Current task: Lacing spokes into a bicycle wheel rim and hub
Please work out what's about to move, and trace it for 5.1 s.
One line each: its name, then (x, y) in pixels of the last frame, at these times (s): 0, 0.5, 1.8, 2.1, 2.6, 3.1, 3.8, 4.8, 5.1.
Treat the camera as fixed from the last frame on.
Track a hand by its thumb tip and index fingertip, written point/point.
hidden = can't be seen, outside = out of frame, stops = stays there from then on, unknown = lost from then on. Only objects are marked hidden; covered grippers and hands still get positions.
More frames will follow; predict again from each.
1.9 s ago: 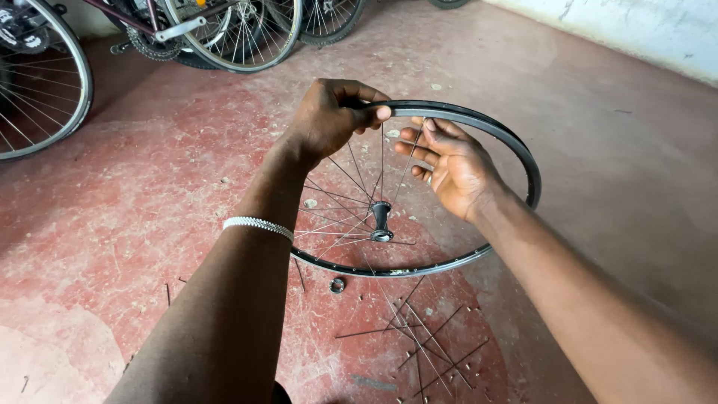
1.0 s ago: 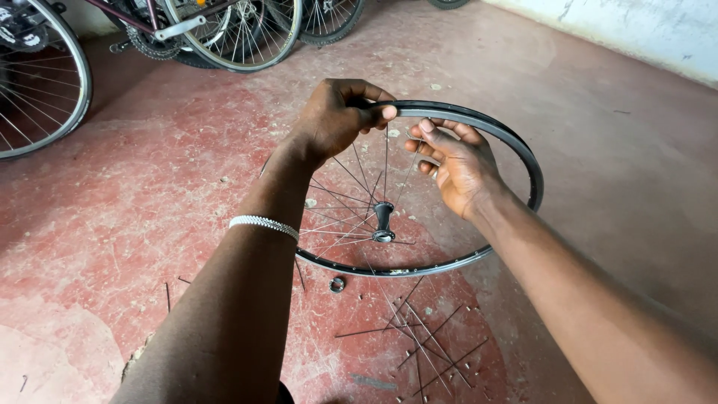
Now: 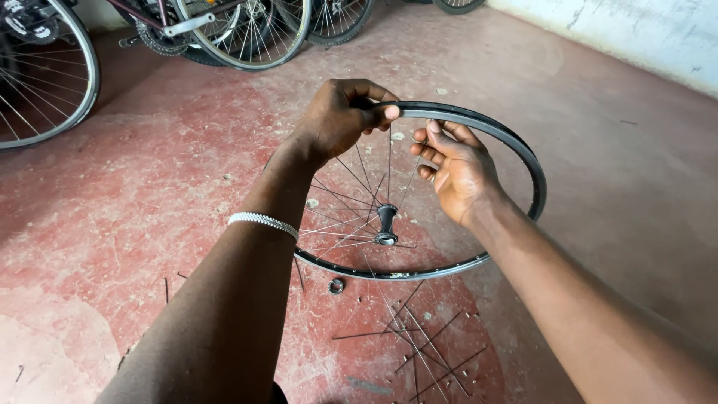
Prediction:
black bicycle wheel rim with hub and spokes: (403, 195) (403, 195) (402, 197) (402, 196) (402, 195) (399, 191) (396, 189) (382, 161) (383, 167)
thin silver spoke: (412, 174) (412, 176) (410, 179) (397, 187) (410, 184) (392, 199) (379, 234) (415, 319) (417, 273)
left hand: (396, 115)/(398, 105) (396, 116)/(398, 105) (394, 116)/(396, 105) (395, 117)/(398, 105) (400, 117)/(400, 106) (413, 117)/(413, 107) (405, 108)/(405, 100) (381, 99)/(379, 82) (392, 110)/(391, 93)
right hand: (430, 122)/(433, 122) (434, 121)/(430, 118) (423, 131)/(413, 119) (423, 146)/(414, 142) (415, 169)/(413, 168) (385, 217)/(387, 216) (381, 242)/(384, 205) (426, 319)/(438, 318) (444, 305)/(447, 293)

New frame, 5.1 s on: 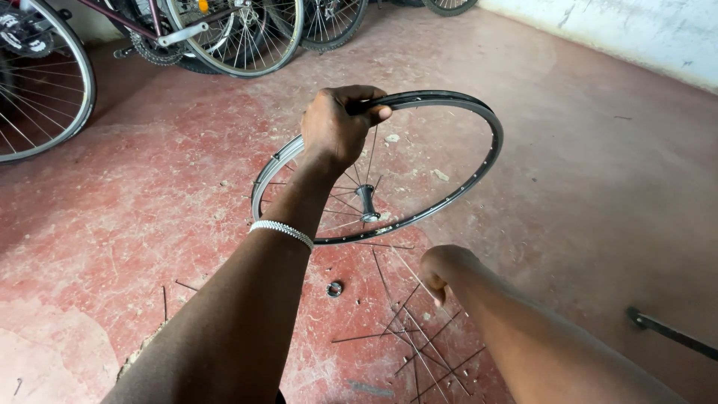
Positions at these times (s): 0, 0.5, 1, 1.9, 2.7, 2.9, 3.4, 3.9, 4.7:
black bicycle wheel rim with hub and spokes: (377, 171) (376, 179) (366, 196) stops
thin silver spoke: (414, 274) (396, 296) stops
left hand: (384, 115)/(383, 98) (393, 121)/(391, 106) (394, 109)/(407, 105) (376, 123)/(394, 118) (388, 107)/(390, 111) (379, 113)/(387, 115) (371, 122)/(390, 115) (393, 133)/(400, 125) (389, 124)/(394, 109)
right hand: (442, 306)/(445, 293) (433, 114)/(424, 118) (418, 102)/(409, 121) (423, 112)/(390, 124) (426, 108)/(391, 119) (424, 108)/(390, 121) (427, 109)/(390, 118) (430, 107)/(398, 132) (390, 185)/(384, 197)

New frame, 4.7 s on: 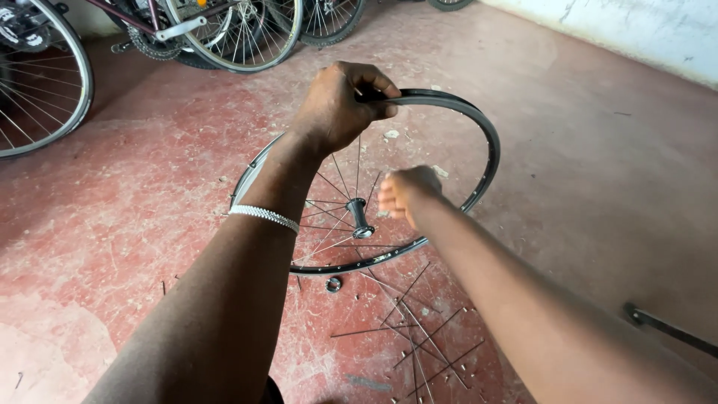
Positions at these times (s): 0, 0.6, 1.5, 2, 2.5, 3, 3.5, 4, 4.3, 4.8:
black bicycle wheel rim with hub and spokes: (365, 185) (378, 188) (384, 187) stops
left hand: (389, 114)/(393, 100) (402, 123)/(401, 99) stops
right hand: (390, 178)/(383, 190) (390, 131)/(395, 126) (402, 124)/(404, 126) (400, 127)/(402, 128) (404, 127)/(402, 128) (403, 126)/(401, 126) (401, 125)/(399, 125) (398, 129)/(394, 129) (397, 129)/(402, 127) (399, 130)/(405, 127)

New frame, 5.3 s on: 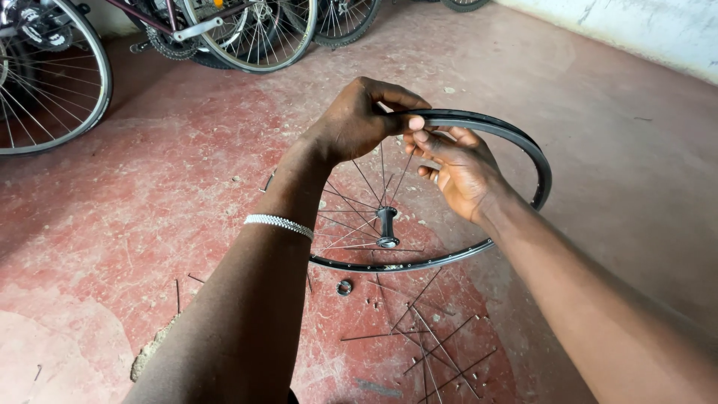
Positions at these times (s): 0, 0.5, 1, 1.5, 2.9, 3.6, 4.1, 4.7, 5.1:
right hand: (419, 133)/(425, 128) (418, 129)/(424, 120) (419, 139)/(419, 126) (424, 132)/(418, 126) (414, 130)/(421, 127) (405, 141)/(411, 131) (419, 126)/(417, 125) stops

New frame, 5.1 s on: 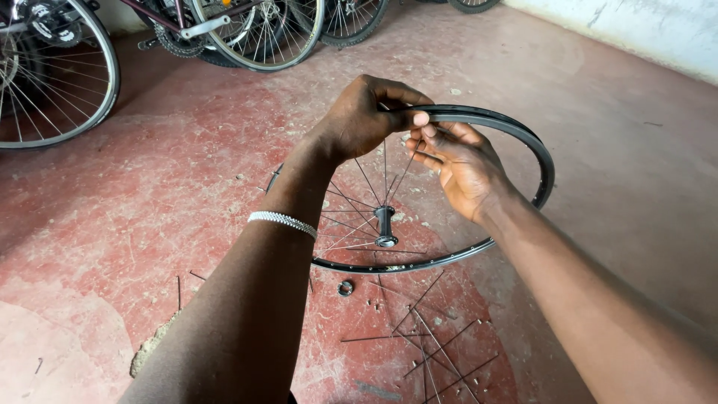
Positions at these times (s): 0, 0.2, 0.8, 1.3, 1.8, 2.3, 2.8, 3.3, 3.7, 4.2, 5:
black bicycle wheel rim with hub and spokes: (408, 193) (410, 191) (410, 192) (401, 188) (407, 191) (409, 195) (415, 195) (420, 201) (417, 200) (422, 209) (423, 208)
thin silver spoke: (404, 172) (404, 170) (402, 169) (418, 200) hidden hidden hidden hidden hidden hidden hidden
left hand: (424, 122)/(433, 103) (425, 122)/(433, 103) (425, 123)/(432, 104) (417, 121)/(421, 108) (438, 126)/(444, 109) (448, 136)/(455, 121) (453, 138)/(461, 121) (472, 151)/(480, 137) (463, 148)/(472, 134) (472, 160)/(480, 146) (470, 158)/(478, 142)
right hand: (425, 131)/(429, 127) (422, 131)/(427, 126) (420, 133)/(421, 127) (457, 190)/(456, 198) (415, 276)/(420, 286) (399, 249)/(405, 257) (381, 203)/(387, 205) (397, 188)/(395, 201) (390, 201)/(386, 211) (397, 188)/(397, 205) (430, 180)/(423, 188)

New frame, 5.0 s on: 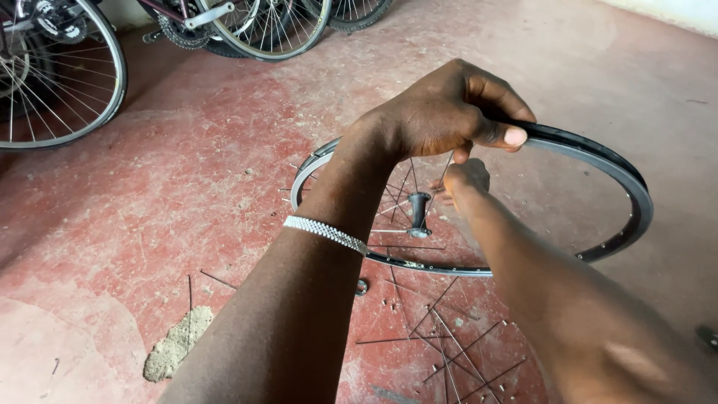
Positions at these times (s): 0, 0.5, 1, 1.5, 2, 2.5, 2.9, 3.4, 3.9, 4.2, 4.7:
black bicycle wheel rim with hub and spokes: (463, 202) (449, 191) (451, 195) (444, 192) (442, 193) (443, 191) (444, 193) (440, 195) (439, 192) (435, 191) (466, 181)
left hand: (522, 145)/(529, 127) (500, 127)/(511, 104) (491, 128)/(505, 106) (477, 102)/(511, 100) (476, 98)/(489, 104) (461, 105)/(483, 99) (462, 104)/(480, 101) (466, 112)/(482, 106) (498, 122)/(507, 119) (467, 116)/(490, 77) (468, 110)/(506, 89)
right hand: (457, 170)/(449, 177) (462, 230)/(459, 226) (469, 151)/(467, 152) (521, 88)/(499, 116) (511, 90)/(490, 114) (506, 92)/(480, 104) (507, 97)/(479, 107) (508, 99)/(481, 108) (513, 81)/(495, 95) (497, 143)/(464, 166) (436, 214)/(435, 231)

